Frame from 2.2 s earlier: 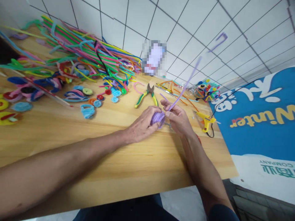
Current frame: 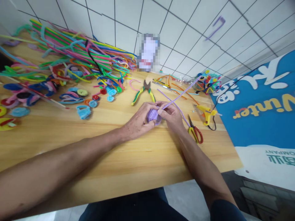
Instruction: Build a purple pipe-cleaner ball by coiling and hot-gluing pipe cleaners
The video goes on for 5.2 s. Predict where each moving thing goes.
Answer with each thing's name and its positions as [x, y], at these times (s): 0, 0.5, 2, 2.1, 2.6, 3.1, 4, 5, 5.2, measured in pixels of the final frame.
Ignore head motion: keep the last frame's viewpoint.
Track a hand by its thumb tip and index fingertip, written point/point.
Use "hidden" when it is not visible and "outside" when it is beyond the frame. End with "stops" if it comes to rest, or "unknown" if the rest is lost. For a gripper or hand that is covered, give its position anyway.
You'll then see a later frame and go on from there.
left hand: [154, 122]/[160, 111] [156, 119]/[158, 109] [158, 117]/[156, 110] [157, 118]/[156, 110] [154, 119]/[155, 108] stops

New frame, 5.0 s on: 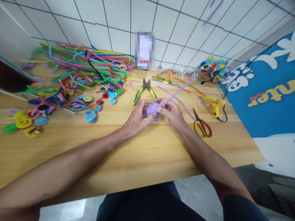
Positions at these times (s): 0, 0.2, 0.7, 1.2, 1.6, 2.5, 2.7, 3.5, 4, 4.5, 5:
right hand: [155, 109]/[160, 107] [155, 109]/[160, 108] [155, 110]/[159, 107] [156, 114]/[159, 106] [157, 111]/[159, 106] [156, 116]/[159, 106] [156, 113]/[158, 105] [162, 113]/[163, 115] [161, 108]/[162, 110] [160, 111]/[156, 113] [166, 110]/[161, 110]

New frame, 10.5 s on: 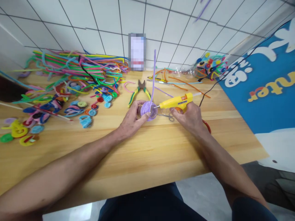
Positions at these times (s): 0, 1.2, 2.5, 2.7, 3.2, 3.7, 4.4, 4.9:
yellow hot glue gun: [180, 101] [174, 105] [172, 104] [172, 104] [172, 104] [172, 105] [172, 106] [211, 89]
right hand: [171, 108]/[175, 107] [171, 111]/[171, 111] [168, 109]/[170, 109] [167, 110]/[169, 110] [168, 110]/[170, 111] [168, 111]/[170, 112] [166, 112]/[169, 112] [203, 94]/[205, 91]

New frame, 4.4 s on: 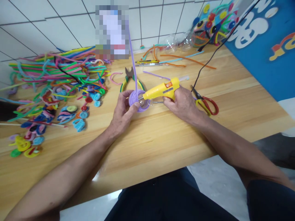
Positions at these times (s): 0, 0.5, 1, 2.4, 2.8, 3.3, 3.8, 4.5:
yellow hot glue gun: [165, 89] [214, 55] [208, 70] [204, 71] stops
right hand: [162, 97]/[165, 97] [205, 65]/[207, 60] [201, 78]/[209, 73] [138, 96]/[147, 93] [138, 98]/[148, 95] stops

